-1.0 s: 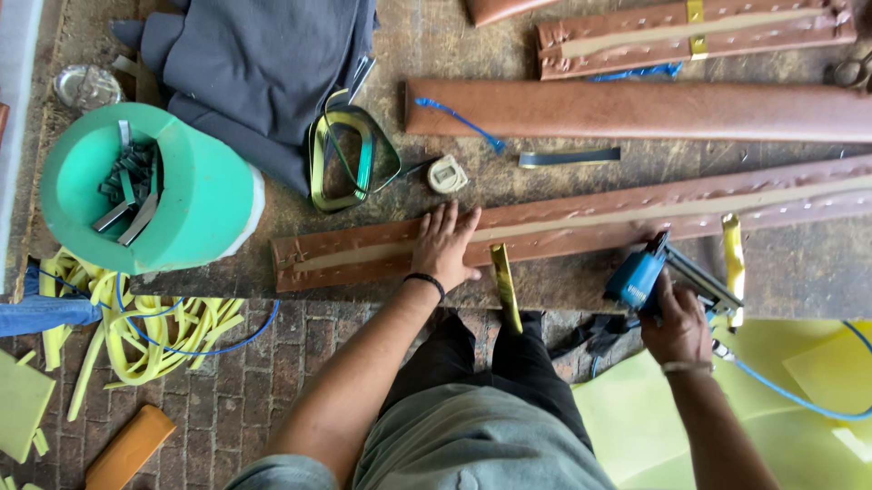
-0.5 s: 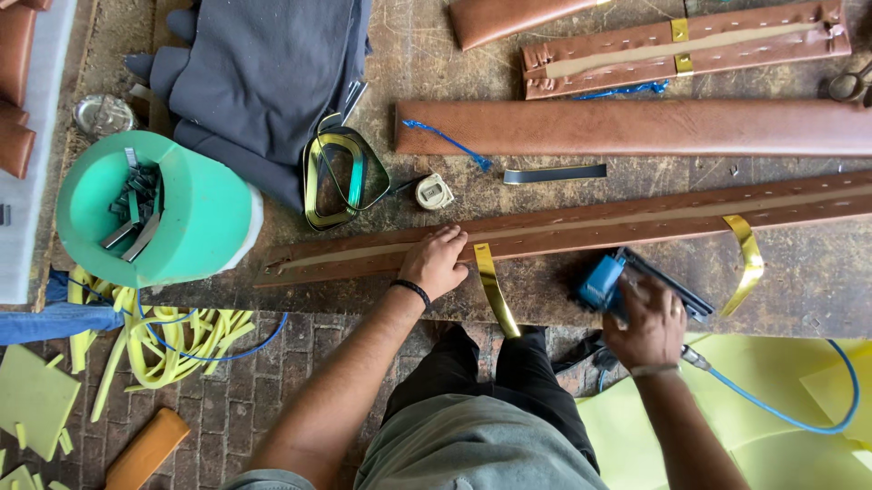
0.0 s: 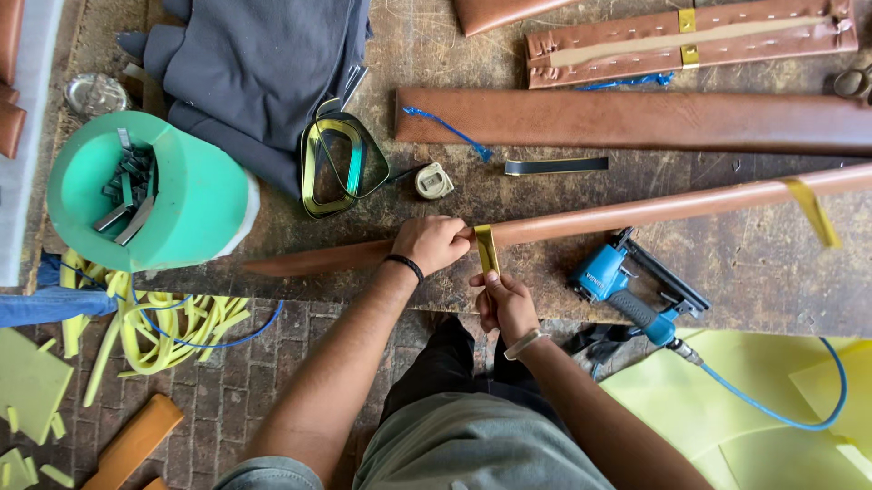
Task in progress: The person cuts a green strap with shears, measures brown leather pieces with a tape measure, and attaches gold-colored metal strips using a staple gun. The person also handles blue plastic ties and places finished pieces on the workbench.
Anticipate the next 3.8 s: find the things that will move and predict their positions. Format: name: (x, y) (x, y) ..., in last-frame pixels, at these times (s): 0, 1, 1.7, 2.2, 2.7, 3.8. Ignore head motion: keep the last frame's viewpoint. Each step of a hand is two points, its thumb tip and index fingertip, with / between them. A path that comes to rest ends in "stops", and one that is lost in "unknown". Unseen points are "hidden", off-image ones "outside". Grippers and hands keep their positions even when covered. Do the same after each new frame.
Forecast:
long brown leather-covered panel: (572, 222) (576, 217) (557, 201) (555, 178) (558, 174) (561, 174)
blue pneumatic staple gun: (629, 290) (629, 290) (629, 290) (629, 290) (628, 279) (506, 233)
gold metal strip: (488, 259) (486, 244) (487, 224) (477, 207) (473, 201) hidden
left hand: (466, 239)/(460, 237) (465, 273)/(475, 217) (468, 228)/(485, 212) (492, 190)/(489, 179) (483, 178)/(476, 175) (488, 178)/(478, 176)
right hand: (494, 273)/(476, 288) (489, 262)/(479, 280) (486, 222)/(473, 238) (480, 189)/(464, 195) (611, 301)/(664, 263) (514, 261)/(509, 217)

